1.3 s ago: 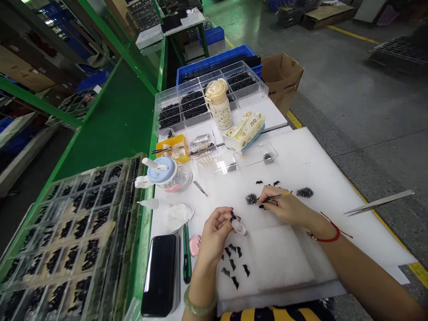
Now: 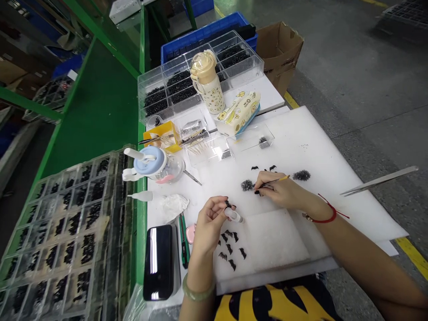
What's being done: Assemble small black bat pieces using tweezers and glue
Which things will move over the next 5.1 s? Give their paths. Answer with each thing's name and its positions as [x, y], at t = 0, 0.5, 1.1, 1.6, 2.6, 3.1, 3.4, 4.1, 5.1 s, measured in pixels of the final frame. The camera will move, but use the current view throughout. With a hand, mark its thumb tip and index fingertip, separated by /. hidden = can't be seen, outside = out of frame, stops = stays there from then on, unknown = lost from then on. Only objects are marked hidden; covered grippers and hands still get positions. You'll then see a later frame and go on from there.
yellow-ended metal tweezers: [272, 183] [260, 178] [259, 180] [260, 180] [266, 185] stops
small black bat piece: [227, 203] [232, 205] [235, 207] [236, 207] [232, 205] [233, 206] stops
left hand: [233, 210]/[226, 201] [235, 208]/[230, 201] [237, 208]/[234, 204] [236, 208]/[234, 204] [234, 208]/[230, 200] [234, 208]/[232, 200] stops
right hand: [251, 189]/[256, 192] [243, 192]/[251, 189] [243, 193]/[248, 191] [243, 194]/[248, 191] [248, 195]/[247, 195] [248, 194]/[248, 194] [248, 194]/[248, 194] [247, 194]/[246, 195] [244, 198]/[246, 198]

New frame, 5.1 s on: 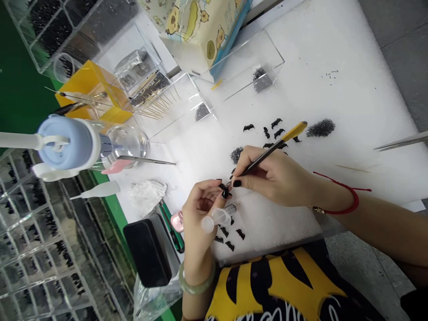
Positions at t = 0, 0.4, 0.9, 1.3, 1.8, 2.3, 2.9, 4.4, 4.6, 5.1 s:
yellow-ended metal tweezers: [267, 153] [266, 157] [264, 150] [263, 151] [261, 150] [281, 135] outside [419, 133] [418, 134] [410, 137]
small black bat piece: [224, 188] [224, 189] [225, 190] [226, 190] [226, 190] [228, 192] [223, 191] [228, 196] [228, 196] [224, 190]
left hand: [225, 190]/[221, 184] [225, 191]/[221, 185] [226, 192]/[222, 187] [225, 191]/[223, 187] [226, 192]/[224, 189] [227, 193]/[223, 189] [227, 193]/[219, 188] [228, 197]/[219, 194] [229, 200]/[219, 194] [224, 188]/[216, 190]
right hand: [234, 179]/[237, 180] [236, 179]/[236, 183] [235, 178]/[237, 176] [236, 179]/[236, 178] [236, 177]/[236, 177] [243, 165]/[248, 158] [385, 122]/[403, 120] [342, 136]/[341, 134] [343, 135]/[339, 133] [315, 156]/[334, 148]

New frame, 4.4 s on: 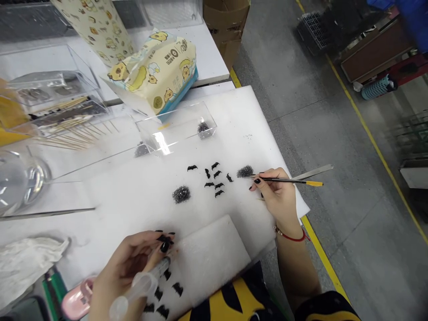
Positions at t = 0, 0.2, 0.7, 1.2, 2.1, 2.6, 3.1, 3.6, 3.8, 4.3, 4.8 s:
yellow-ended metal tweezers: [288, 180] [288, 181] [269, 195] [186, 210] [182, 205] [177, 206] [175, 206] [182, 202] [204, 197] [206, 194] [212, 210]
small black bat piece: [165, 240] [167, 239] [159, 236] [148, 241] [144, 241] [145, 242] [143, 245] [145, 245] [141, 243] [125, 241] [126, 239]
left hand: [164, 242]/[156, 238] [166, 245]/[156, 238] [159, 235]/[150, 236] [151, 240]/[145, 242] [147, 239]/[137, 243] [146, 240]/[137, 244] [144, 243]/[132, 245] [147, 243]/[135, 246] [142, 242]/[129, 245] [128, 239]/[119, 233] [129, 240]/[120, 235]
right hand: [256, 178]/[257, 176] [257, 177]/[256, 175] [232, 202]/[241, 197] [158, 232]/[156, 232] [149, 229]/[158, 223] [146, 230]/[160, 224] [149, 228]/[160, 222] [155, 221]/[168, 216] [165, 214]/[172, 213] [172, 211]/[175, 212] [176, 218]/[175, 220]

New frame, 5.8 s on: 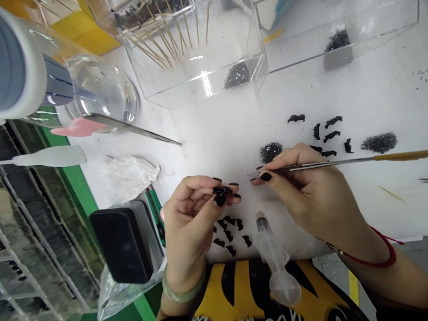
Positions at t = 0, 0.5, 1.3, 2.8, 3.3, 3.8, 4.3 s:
yellow-ended metal tweezers: [336, 163] [340, 160] [346, 191] [359, 177] [361, 175] [378, 172] [393, 233]
small black bat piece: [223, 191] [225, 188] [236, 191] [239, 195] [239, 195] [242, 196] [244, 186]
left hand: [225, 191]/[218, 186] [228, 188]/[220, 186] [241, 191]/[232, 192] [247, 196]/[241, 198] [246, 196]/[239, 198] [249, 198]/[241, 200] [242, 196]/[237, 191]
right hand: [263, 173]/[268, 174] [271, 170]/[280, 171] [262, 198]/[278, 201] [269, 190]/[283, 194] [269, 191]/[281, 195] [297, 185]/[305, 187] [280, 194]/[270, 192]

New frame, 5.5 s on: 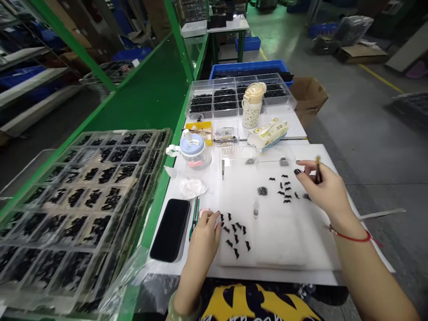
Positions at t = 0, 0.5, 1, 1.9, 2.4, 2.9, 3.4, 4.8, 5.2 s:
yellow-ended metal tweezers: [318, 170] hidden hidden [344, 218] [362, 213] [356, 213] [355, 212] [350, 218] [348, 219]
small black bat piece: hidden hidden hidden [299, 250] [296, 248] [294, 250] [293, 247] [291, 243] [292, 242]

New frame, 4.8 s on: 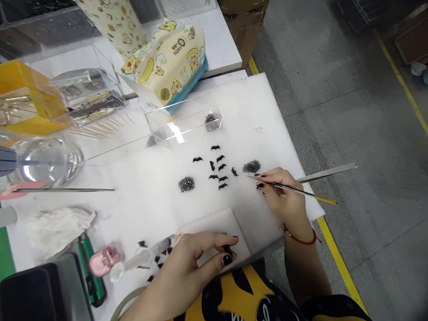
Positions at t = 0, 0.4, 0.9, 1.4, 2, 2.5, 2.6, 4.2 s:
yellow-ended metal tweezers: [292, 188] [290, 188] [291, 185] [291, 182] [290, 180] [291, 179] [294, 179] hidden
small black bat piece: [227, 250] [228, 250] [227, 249] [226, 248] [225, 245] [225, 245] [225, 246] [217, 239]
left hand: [226, 249]/[240, 243] [227, 250]/[239, 245] [227, 249]/[241, 244] [226, 249]/[240, 243] [225, 246]/[237, 241] [226, 246]/[237, 241] [226, 246]/[236, 240] [219, 239]/[210, 240]

